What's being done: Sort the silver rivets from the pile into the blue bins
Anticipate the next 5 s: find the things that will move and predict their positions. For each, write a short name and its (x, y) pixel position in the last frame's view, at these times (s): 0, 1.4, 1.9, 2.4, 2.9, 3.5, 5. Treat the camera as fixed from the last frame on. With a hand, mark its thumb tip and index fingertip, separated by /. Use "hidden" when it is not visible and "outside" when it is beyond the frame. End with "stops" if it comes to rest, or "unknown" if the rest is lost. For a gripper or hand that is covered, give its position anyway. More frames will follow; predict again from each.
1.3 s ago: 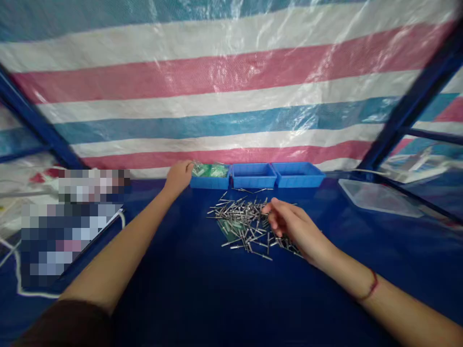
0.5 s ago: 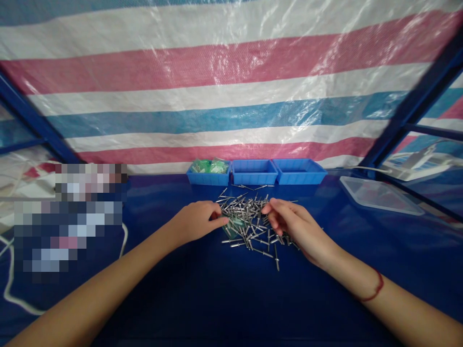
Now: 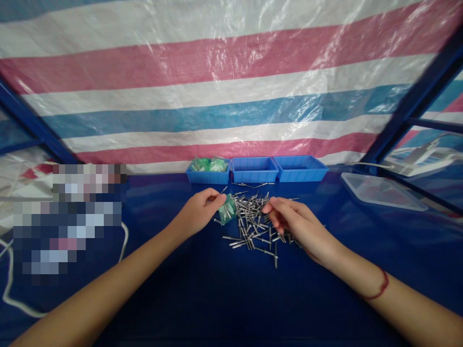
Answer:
small green plastic bag of rivets: (227, 209) (253, 213) (259, 232) (259, 214) (200, 150) (219, 163) (208, 162)
pile of silver rivets: (253, 219) (253, 219) (253, 219) (253, 219) (253, 219) (253, 219) (244, 205)
left hand: (227, 196)/(222, 207) (257, 218)/(255, 222) (247, 225)/(259, 224) (259, 226)/(260, 220) (198, 152)/(199, 150) (211, 156)/(210, 146) (236, 206)/(241, 190)
right hand: (269, 199)/(265, 214) (257, 222)/(263, 231) (261, 216)/(258, 241) (265, 215)/(268, 216) (286, 199)/(277, 196) (292, 188)/(285, 193) (259, 197)/(257, 186)

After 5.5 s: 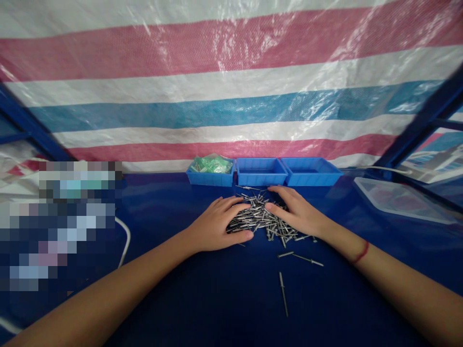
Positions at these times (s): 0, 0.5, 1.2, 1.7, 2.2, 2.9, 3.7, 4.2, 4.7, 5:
pile of silver rivets: (260, 217) (248, 215) (247, 215) (258, 216) (269, 218) (266, 221) (257, 218) (259, 224) (267, 227) (267, 227)
left hand: (252, 238)/(254, 209) (202, 182)/(199, 169) (203, 184)/(198, 170) (261, 277)/(256, 212) (250, 240)/(237, 194) (260, 228)/(262, 198) (249, 202)/(254, 190) (246, 199)/(252, 194) (248, 203)/(255, 199) (258, 216)/(261, 206)
right hand: (266, 207)/(265, 189) (292, 327)/(245, 245) (252, 227)/(247, 207) (264, 206)/(259, 205) (301, 251)/(275, 197) (265, 248)/(259, 193) (262, 207)/(260, 199) (264, 214)/(260, 206) (265, 231)/(262, 233) (270, 213)/(264, 208)

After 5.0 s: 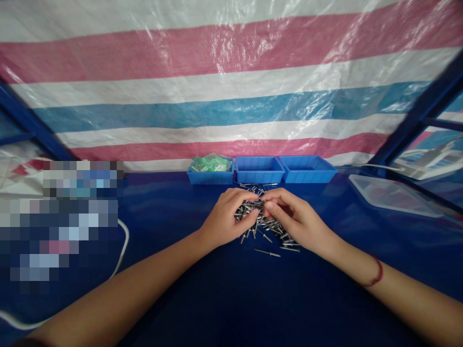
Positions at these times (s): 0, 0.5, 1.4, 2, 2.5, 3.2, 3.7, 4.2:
silver rivet: hidden hidden hidden hidden (262, 215) (260, 206) stops
left hand: (255, 210)/(258, 201) (258, 209)/(261, 207) (252, 202)/(259, 193) (247, 207)/(259, 205) (257, 216)/(263, 216) (259, 211)/(261, 207) (260, 210)/(261, 210) (255, 205)/(258, 204)
right hand: (266, 207)/(261, 202) (264, 209)/(262, 220) (270, 202)/(267, 202) (278, 178)/(276, 173) (271, 219)/(264, 220) (264, 213)/(260, 214) (265, 209)/(262, 207) (268, 211)/(266, 202)

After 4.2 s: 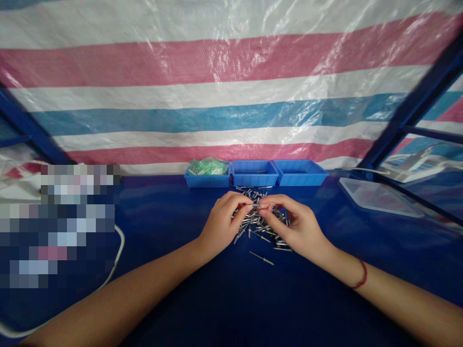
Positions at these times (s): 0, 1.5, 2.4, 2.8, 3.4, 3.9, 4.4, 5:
silver rivet: hidden hidden (256, 208) (254, 211) (252, 210) (254, 209) (273, 168) hidden
left hand: (250, 207)/(252, 206) (254, 222)/(251, 224) (253, 217)/(253, 217) (256, 217)/(254, 207) (254, 215)/(254, 216) (252, 212)/(251, 212) (253, 213)/(255, 208) (251, 214)/(256, 214)
right hand: (262, 212)/(260, 204) (266, 203)/(262, 192) (262, 211)/(257, 209) (256, 215)/(257, 217) (259, 216)/(250, 212) (259, 213)/(253, 211) (278, 171)/(277, 173) (276, 193)/(274, 196)

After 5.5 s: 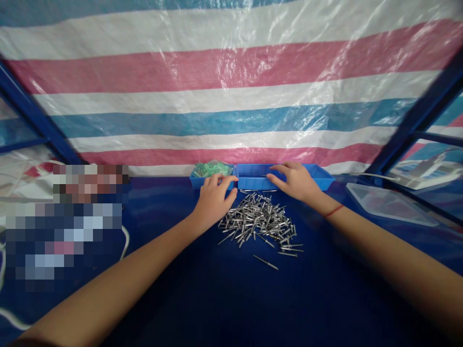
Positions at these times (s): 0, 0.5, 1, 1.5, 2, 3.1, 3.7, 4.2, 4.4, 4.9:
left hand: (236, 189)/(238, 179) (240, 184)/(240, 180) (235, 187)/(240, 178) (242, 194)/(241, 196) (241, 198)/(241, 199) (233, 188)/(240, 180) (246, 199)/(252, 194) (254, 223)/(259, 222) (253, 225)/(259, 226) (260, 229)/(260, 214)
right hand: (269, 175)/(270, 169) (276, 184)/(276, 180) (278, 188)/(276, 181) (273, 188)/(272, 184) (272, 186)/(271, 183) (281, 189)/(278, 177) (287, 197)/(280, 197) (286, 217)/(273, 214) (282, 216)/(276, 217) (273, 214)/(266, 211)

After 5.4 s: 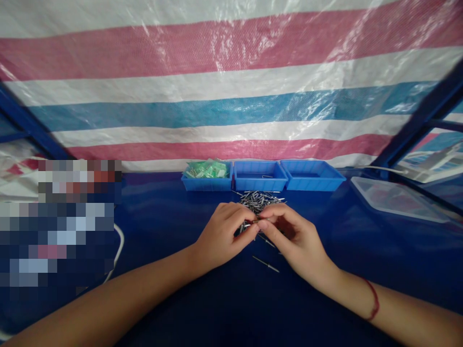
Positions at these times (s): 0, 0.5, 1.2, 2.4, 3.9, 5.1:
silver rivet: (257, 221) (257, 218) (272, 177) hidden hidden hidden
left hand: (257, 225)/(256, 226) (253, 220)/(253, 220) (255, 223)/(261, 215) (286, 256)/(278, 253) (259, 207)/(260, 205) (257, 204)/(260, 196)
right hand: (260, 225)/(261, 221) (262, 222)/(256, 220) (287, 178)/(287, 175) (273, 201)/(267, 201) (263, 215)/(264, 221) (268, 171)/(270, 178)

